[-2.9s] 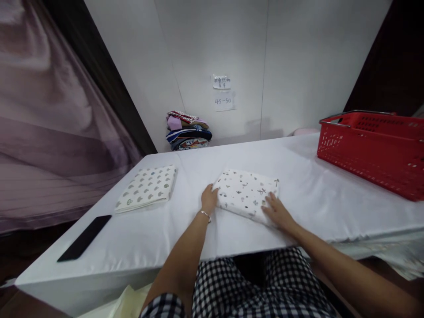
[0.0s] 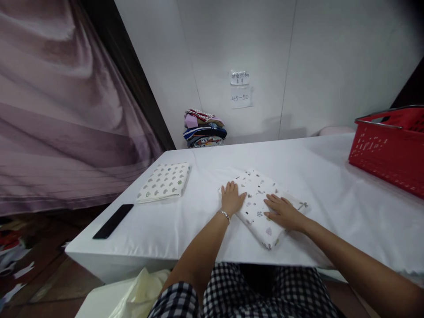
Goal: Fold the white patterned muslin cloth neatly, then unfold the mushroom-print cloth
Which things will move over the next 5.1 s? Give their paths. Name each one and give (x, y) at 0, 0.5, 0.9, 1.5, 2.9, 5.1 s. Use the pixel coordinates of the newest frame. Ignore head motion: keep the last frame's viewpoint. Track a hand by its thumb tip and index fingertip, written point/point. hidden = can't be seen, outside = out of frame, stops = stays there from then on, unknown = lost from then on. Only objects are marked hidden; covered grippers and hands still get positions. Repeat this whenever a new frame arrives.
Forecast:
left hand: (245, 192)/(238, 184) (245, 188)/(237, 181) (243, 185)/(235, 179) (241, 185)/(233, 179) (249, 181)/(242, 174) (239, 186)/(238, 191)
right hand: (265, 212)/(261, 200) (262, 189)/(262, 179) (262, 189)/(263, 179) (294, 202)/(294, 195) (285, 190)/(287, 182) (290, 181)/(290, 182)

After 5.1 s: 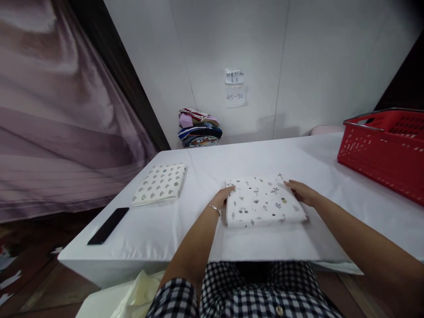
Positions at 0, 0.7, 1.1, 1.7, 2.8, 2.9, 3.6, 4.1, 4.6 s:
white muslin cloth with small multicolored prints: (262, 201) (264, 198) (262, 155) (258, 193) stops
left hand: (236, 187)/(235, 192) (231, 183)/(235, 186) (224, 163)/(221, 150) (228, 221)/(236, 210) (243, 208)/(244, 211) (244, 210)/(245, 214) (245, 211)/(244, 213) (245, 212)/(245, 214) (244, 214)/(242, 217)
right hand: (284, 182)/(284, 182) (287, 180)/(280, 169) (295, 156)/(300, 134) (301, 208)/(289, 203) (285, 204)/(281, 206) (285, 206)/(282, 209) stops

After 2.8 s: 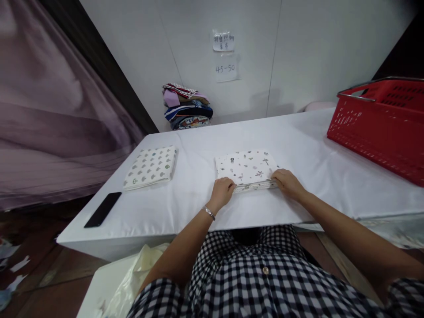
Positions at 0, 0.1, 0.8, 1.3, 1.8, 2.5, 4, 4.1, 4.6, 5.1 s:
white muslin cloth with small multicolored prints: (246, 170) (246, 170) (247, 171) (247, 169) (248, 170) (250, 172) (247, 173) (247, 173) (245, 175) (239, 181)
left hand: (234, 185)/(235, 188) (235, 187)/(235, 190) (235, 188)/(235, 190) (236, 189)/(236, 190) (235, 191)/(233, 194) (236, 178)/(233, 171) (229, 184)/(221, 174) stops
right hand: (273, 179)/(270, 181) (273, 181)/(270, 184) (273, 180)/(270, 182) (273, 184)/(269, 185) (271, 182)/(270, 185) (254, 197)/(246, 187) (264, 177)/(262, 170) (262, 175)/(261, 171) (221, 160)/(219, 162) (217, 162)/(219, 163)

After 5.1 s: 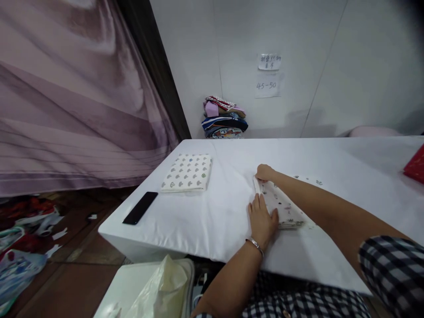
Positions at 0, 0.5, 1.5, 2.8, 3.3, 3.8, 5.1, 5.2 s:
white muslin cloth with small multicolored prints: (286, 207) (285, 206) (293, 195) (300, 198) (302, 199) (297, 199) (308, 200) (307, 200)
left hand: (275, 211)/(262, 195) (274, 212)/(263, 196) (274, 211)/(266, 197) (267, 208)/(263, 195) (289, 217)/(284, 202) (270, 207)/(265, 196) (270, 194)/(264, 198) (268, 193)/(264, 198)
right hand: (256, 178)/(259, 180) (256, 176)/(256, 179) (243, 187)/(239, 182) (296, 237)/(288, 217) (322, 236)/(310, 221) (342, 215)/(334, 204) (300, 236)/(288, 221) (295, 241)/(282, 225)

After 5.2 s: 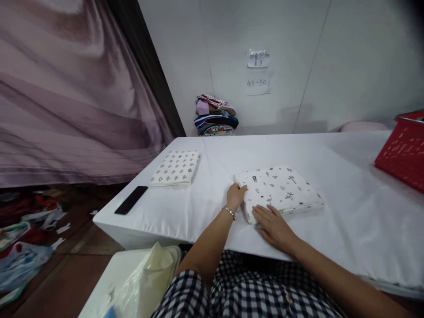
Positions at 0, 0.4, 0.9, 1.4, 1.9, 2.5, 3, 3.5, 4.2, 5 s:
left hand: (246, 186)/(242, 191) (242, 181)/(240, 187) (237, 176)/(236, 181) (244, 181)/(240, 175) (250, 195)/(248, 186) (257, 201)/(255, 191) stops
right hand: (262, 227)/(252, 213) (258, 230)/(249, 215) (257, 231)/(246, 216) (257, 231)/(248, 215) (291, 209)/(284, 201) (308, 190)/(312, 198) (309, 192)/(312, 198) (309, 194)/(316, 203) (300, 184)/(302, 181) (256, 222)/(249, 210)

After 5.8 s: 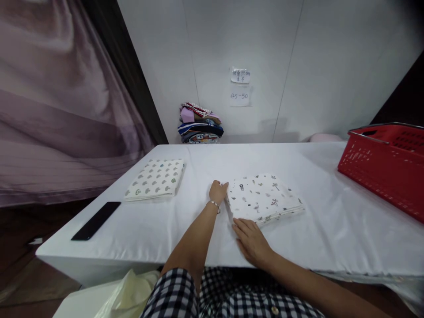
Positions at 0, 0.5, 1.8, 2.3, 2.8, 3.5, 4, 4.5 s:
white muslin cloth with small multicolored prints: (262, 197) (262, 198) (263, 198) (262, 199) (264, 200) (263, 200) (257, 206) (252, 208)
left hand: (227, 183)/(220, 183) (225, 182)/(226, 183) (232, 191)/(222, 187) (229, 195)/(225, 191) (239, 204)/(235, 194) (251, 226)/(251, 213) unknown
right hand: (240, 240)/(231, 227) (241, 242)/(231, 229) (239, 242)/(231, 232) (239, 242)/(231, 234) (241, 246)/(232, 240) (233, 191)/(228, 191) (220, 185)/(222, 181) unknown

